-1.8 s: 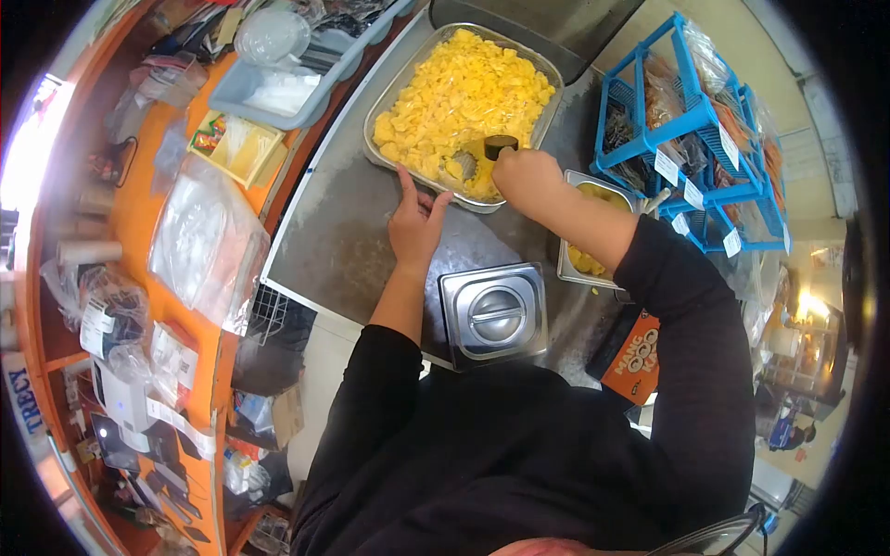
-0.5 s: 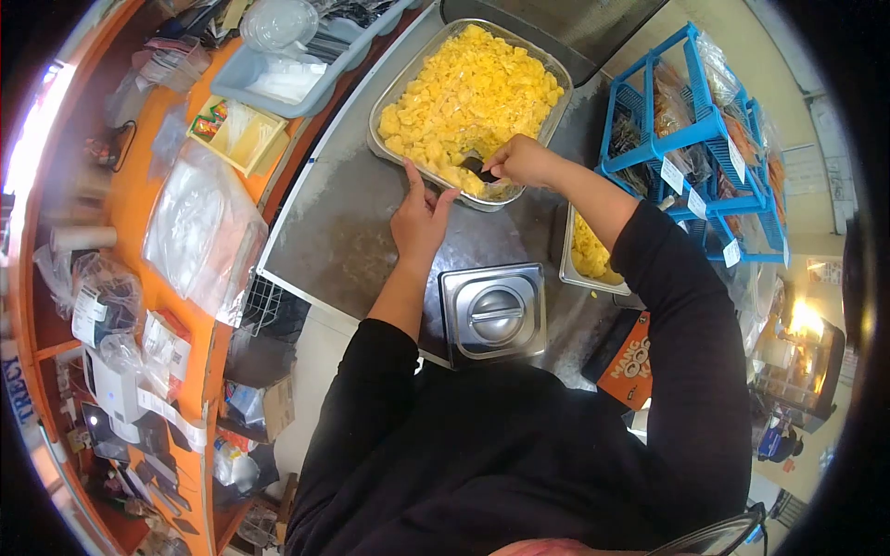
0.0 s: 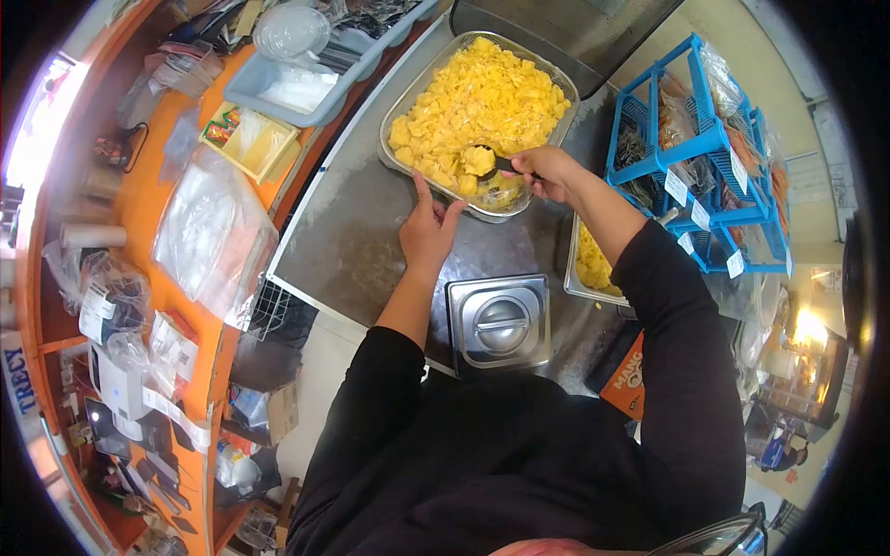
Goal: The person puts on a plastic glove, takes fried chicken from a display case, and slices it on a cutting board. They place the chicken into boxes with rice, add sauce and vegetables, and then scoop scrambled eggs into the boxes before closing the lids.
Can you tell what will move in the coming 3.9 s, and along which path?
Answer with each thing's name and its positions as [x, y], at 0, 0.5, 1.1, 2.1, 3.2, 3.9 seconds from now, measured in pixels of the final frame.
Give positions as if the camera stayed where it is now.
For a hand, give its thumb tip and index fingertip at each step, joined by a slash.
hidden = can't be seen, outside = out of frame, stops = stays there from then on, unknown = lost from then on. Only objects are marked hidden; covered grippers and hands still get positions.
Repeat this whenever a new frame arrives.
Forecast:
black measuring scoop: [485, 163] [607, 221] [459, 157] [481, 178] [574, 178] [610, 206]
left hand: [464, 204]/[412, 171] [465, 204]/[415, 172] [466, 207]/[414, 172] [465, 205]/[411, 174] [418, 203]/[386, 186] [418, 208]/[407, 197]
right hand: [512, 161]/[507, 162] [636, 244]/[630, 230] [489, 182]/[481, 175] [506, 180]/[495, 179] [600, 182]/[589, 182] [637, 191]/[643, 182]

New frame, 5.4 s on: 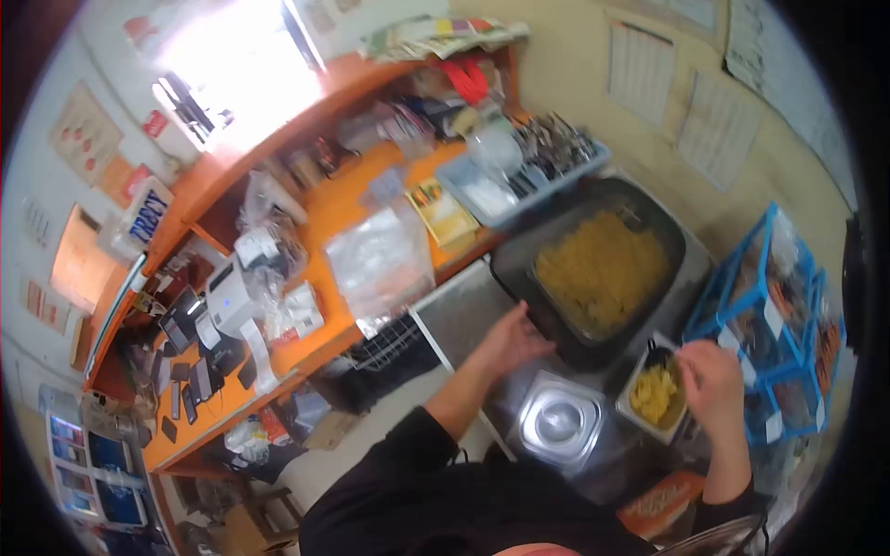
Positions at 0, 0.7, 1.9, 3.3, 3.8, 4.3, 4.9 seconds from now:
black measuring scoop: [656, 357] [659, 354] [653, 397] [614, 539] [617, 549] [613, 534] [692, 524]
orange Mang Katsu takeout box: [662, 505] [662, 505] [662, 505] [662, 505] [653, 512] [640, 514] [637, 512]
left hand: [523, 301]/[543, 305] [601, 375]/[598, 340] [622, 407]/[633, 380] [607, 534]/[595, 521] [634, 534]/[632, 530] [638, 515]/[636, 513] [662, 421]/[677, 400]
right hand: [686, 364]/[685, 354] [668, 364]/[669, 359] [672, 411]/[665, 401] outside/[606, 553] outside outside/[605, 553] [678, 550]/[683, 542]

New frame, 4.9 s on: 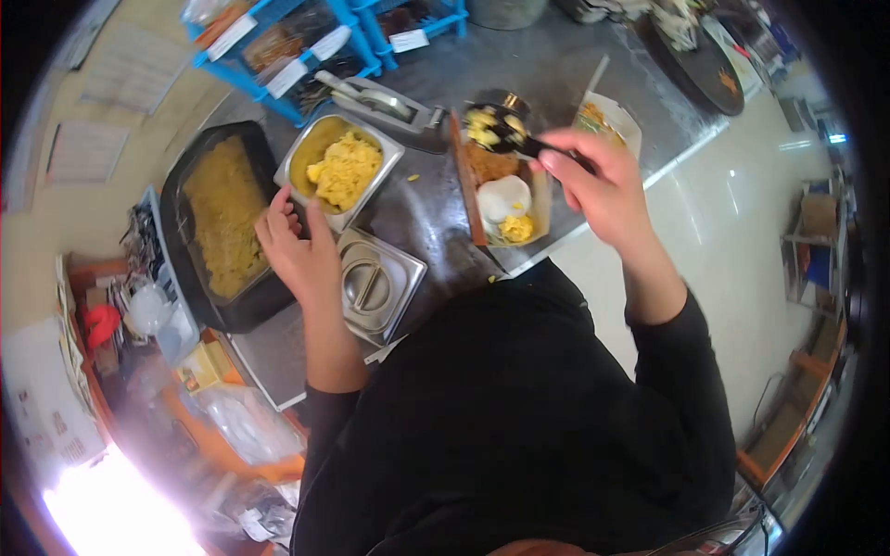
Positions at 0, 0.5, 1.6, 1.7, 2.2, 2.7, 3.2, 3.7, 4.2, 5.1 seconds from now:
black measuring scoop: [506, 132] hidden [334, 125] [364, 94] [626, 140] [604, 165] [600, 153] [370, 153] [335, 193] [520, 167]
left hand: [323, 206]/[295, 189] [344, 223]/[331, 208] [320, 244]/[286, 244] [326, 242]/[289, 240] [610, 206]/[612, 187] [593, 213]/[591, 201] [605, 213]/[609, 196] [347, 243]/[322, 243] [349, 223]/[342, 211] [354, 264]/[319, 266]
right hand: [543, 162]/[532, 150] [327, 189]/[332, 184] [368, 101]/[361, 101] [408, 70]/[396, 70] [652, 140]/[641, 140] [634, 177]/[624, 167] [628, 163]/[619, 155] [403, 131]/[388, 130] [343, 178]/[351, 178] [559, 158]/[543, 153]

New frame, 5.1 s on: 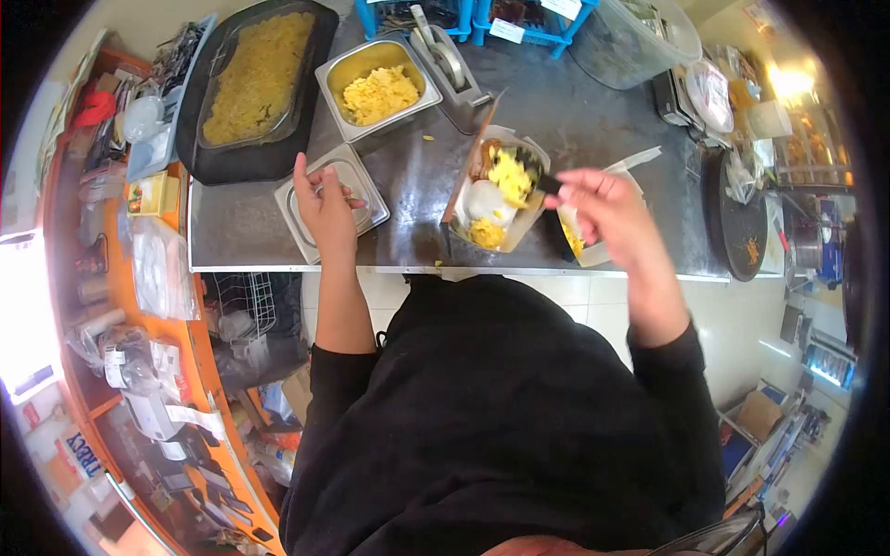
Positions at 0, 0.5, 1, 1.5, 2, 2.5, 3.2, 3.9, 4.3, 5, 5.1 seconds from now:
black measuring scoop: [521, 174] [492, 208] [577, 205] [595, 221] [600, 219] [514, 211] [467, 102] [382, 85] [382, 85] hidden hidden
stainless steel pan lid: [331, 202] [331, 202] [331, 202] [331, 202] [331, 202] [331, 202] [331, 202] [331, 202] [333, 200] [371, 83] [379, 82]
orange Mang Katsu takeout box: [496, 190] [496, 190] [496, 190] [496, 190] [496, 190] [496, 190] [496, 190] [496, 190] [497, 183] [465, 210] [467, 216]
left hand: [332, 169]/[302, 155] [363, 169]/[332, 146] [368, 173]/[340, 150] [384, 181]/[354, 157] [361, 204]/[329, 181] [401, 229]/[396, 221] [437, 266]/[437, 262] [481, 218]/[481, 216] [338, 216]/[335, 194] [364, 90]/[377, 75] [373, 91]/[386, 76]
right hand: [561, 189]/[550, 179] [517, 232]/[513, 223] [605, 236]/[598, 224] [610, 253]/[608, 244] [616, 245]/[611, 237] [549, 253]/[543, 235] [507, 138]/[496, 120] [586, 164]/[600, 110] [433, 217]/[467, 149] [524, 291]/[489, 272] [536, 301]/[503, 286]

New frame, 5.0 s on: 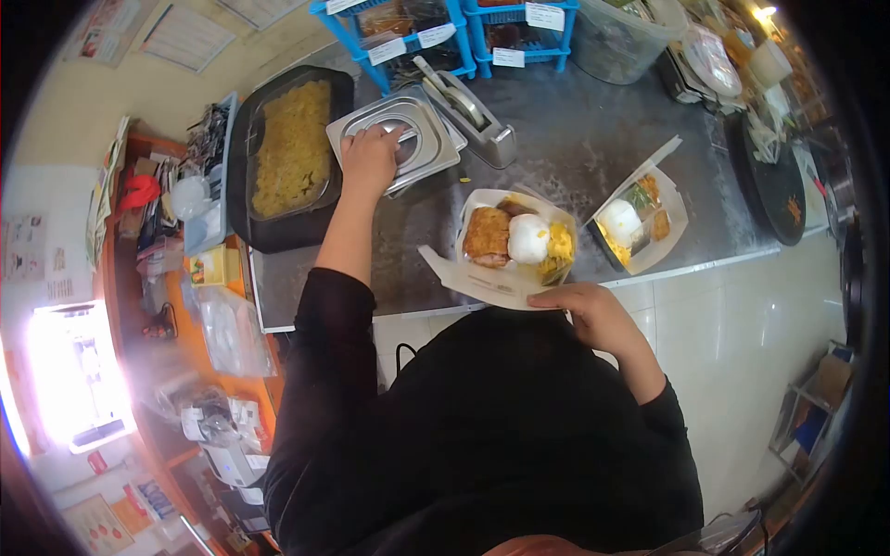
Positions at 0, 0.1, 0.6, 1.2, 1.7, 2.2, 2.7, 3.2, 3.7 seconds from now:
orange Mang Katsu takeout box: [512, 242] [515, 247] [520, 260] [470, 278] [462, 280] [470, 276] [469, 273] stops
left hand: [393, 150]/[401, 132] [402, 147]/[410, 131] [461, 240]/[462, 228] [409, 277]/[409, 273] [381, 281]/[386, 255] [402, 300]/[394, 281] [417, 281]/[405, 265] [407, 266]/[397, 248] [440, 262]/[429, 235]
right hand: [575, 312]/[539, 300] [588, 319]/[554, 310] [602, 298]/[587, 286] [522, 259]/[517, 264] [449, 242]/[448, 233] [510, 289]/[522, 266] [488, 265]/[513, 254] [491, 254]/[503, 236] [455, 248]/[458, 237]

